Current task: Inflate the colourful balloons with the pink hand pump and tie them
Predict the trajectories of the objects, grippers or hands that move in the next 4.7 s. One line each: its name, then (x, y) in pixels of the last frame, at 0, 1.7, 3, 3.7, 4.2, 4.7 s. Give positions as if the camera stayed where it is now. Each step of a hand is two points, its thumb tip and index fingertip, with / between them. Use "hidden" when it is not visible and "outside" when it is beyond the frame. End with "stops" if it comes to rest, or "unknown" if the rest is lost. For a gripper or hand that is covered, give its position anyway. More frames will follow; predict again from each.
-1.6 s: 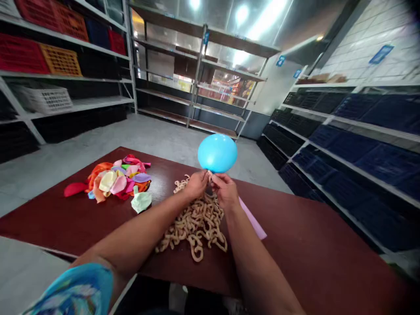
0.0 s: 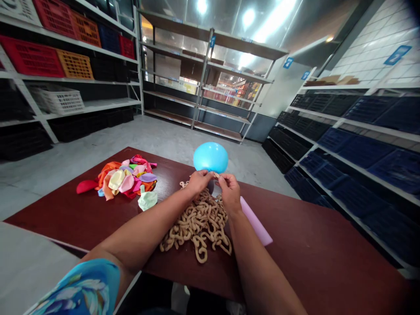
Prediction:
pale mint-white balloon: (147, 199) (194, 175) (180, 163) (178, 164) (181, 164) (179, 167)
pink hand pump: (255, 220) (255, 220) (244, 214) (219, 199) (219, 197) hidden
right hand: (222, 177)/(221, 176) (198, 174)/(200, 174) (234, 207)/(239, 197) (222, 208)/(221, 191) (220, 205)/(220, 190) unknown

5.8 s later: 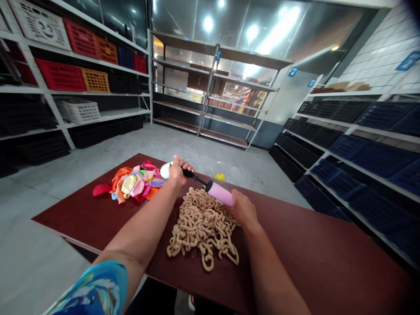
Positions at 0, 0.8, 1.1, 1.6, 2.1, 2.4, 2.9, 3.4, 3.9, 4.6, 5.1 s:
pale mint-white balloon: (166, 171) (171, 155) (155, 154) (170, 158) (156, 156) (163, 156) (160, 155) (162, 157) (157, 155) (168, 157) (158, 154)
left hand: (174, 154)/(180, 166) (189, 156)/(189, 169) (177, 153)/(179, 164) (191, 159)/(191, 171) (178, 154)/(180, 165) (183, 156)/(184, 168) (182, 155)/(184, 166) (184, 156)/(186, 168) (181, 155)/(183, 166) (192, 159)/(192, 171) (182, 155)/(184, 166)
right hand: (227, 204)/(231, 199) (217, 203)/(225, 198) (232, 203)/(234, 196) (226, 202)/(229, 196) (234, 202)/(235, 196) (230, 203)/(232, 197) (228, 202)/(231, 194) (232, 202)/(233, 194) (233, 201)/(235, 192) (228, 201)/(230, 193) (235, 203)/(236, 196)

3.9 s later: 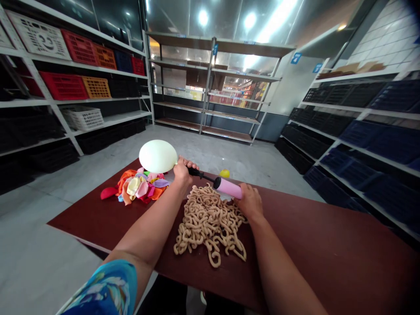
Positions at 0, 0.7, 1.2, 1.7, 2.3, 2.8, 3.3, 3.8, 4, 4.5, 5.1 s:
pale mint-white balloon: (158, 157) (169, 158) (159, 155) (163, 154) (166, 157) (152, 157) (168, 156) (154, 156) (157, 160) (160, 151) (166, 157)
left hand: (182, 154)/(185, 165) (193, 158)/(194, 169) (183, 155)/(186, 166) (189, 156)/(190, 167) (191, 157)/(193, 169) (180, 155)/(183, 164) (192, 158)/(195, 170) (180, 155)/(184, 165) (184, 157)/(187, 167) (187, 157)/(189, 167) (191, 159)/(193, 170)

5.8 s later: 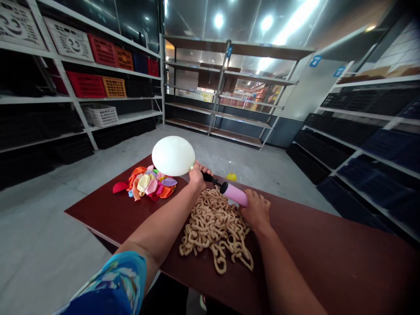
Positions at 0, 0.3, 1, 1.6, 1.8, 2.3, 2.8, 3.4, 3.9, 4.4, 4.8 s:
pale mint-white balloon: (173, 156) (174, 153) (178, 155) (170, 156) (177, 158) (187, 161) (184, 151) (207, 149) (238, 161) (273, 175) (284, 175)
pink hand pump: (235, 193) (232, 192) (232, 192) (236, 193) (233, 193) (253, 207) (284, 230) (287, 235) stops
left hand: (198, 160)/(200, 170) (200, 159)/(201, 169) (202, 161)/(204, 171) (197, 160)/(199, 169) (203, 161)/(205, 172) (213, 167)/(214, 178) (208, 163)/(208, 174) (227, 171)/(219, 182) unknown
right hand: (245, 205)/(244, 195) (241, 204)/(242, 193) (240, 205)/(242, 194) (245, 206)/(245, 196) (241, 204)/(243, 193) (229, 200)/(229, 188) (256, 205)/(264, 202) (251, 195)/(257, 191) unknown

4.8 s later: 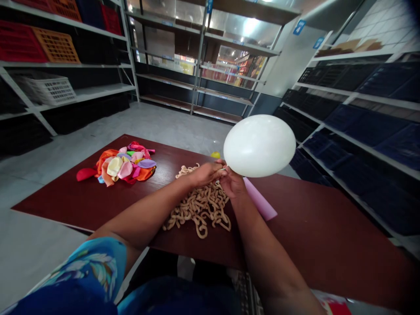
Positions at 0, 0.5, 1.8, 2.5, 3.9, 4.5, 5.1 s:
pale mint-white balloon: (259, 146) (235, 134) (225, 133) (235, 135) (219, 129) (252, 142) (223, 144)
left hand: (226, 174)/(222, 178) (206, 150)/(203, 154) (213, 153)/(212, 160) (222, 161)/(224, 168) (207, 151)/(203, 156) (220, 162)/(214, 165) (209, 156)/(207, 164)
right hand: (226, 167)/(221, 168) (212, 177)/(211, 170) (226, 169)/(227, 166) (224, 167)/(222, 163) (211, 151)/(203, 162) (216, 162)/(212, 157) (213, 165)/(210, 167)

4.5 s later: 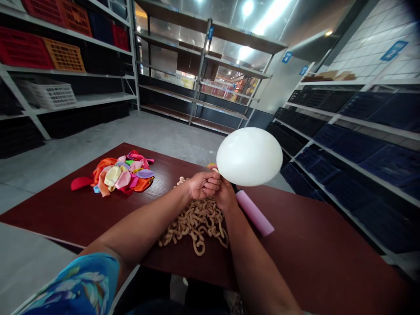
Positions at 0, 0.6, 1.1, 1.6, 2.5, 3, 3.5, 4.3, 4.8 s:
pale mint-white balloon: (249, 157) (222, 157) (220, 158) (218, 156) (219, 154) (220, 153) (221, 154) (220, 151) (217, 154)
left hand: (220, 175)/(213, 177) (208, 168)/(206, 175) (211, 170)/(210, 178) (215, 174)/(212, 180) (215, 172)/(212, 179) (215, 173)/(213, 179) (215, 173)/(212, 179) (215, 173)/(212, 179) (219, 178)/(214, 184)
right hand: (216, 175)/(211, 169) (212, 177)/(209, 179) (217, 177)/(213, 174) (217, 177)/(218, 176) (217, 175)/(218, 175) (217, 175)/(216, 173) (218, 175)/(218, 175) (217, 176)/(218, 176) (227, 174)/(227, 175)

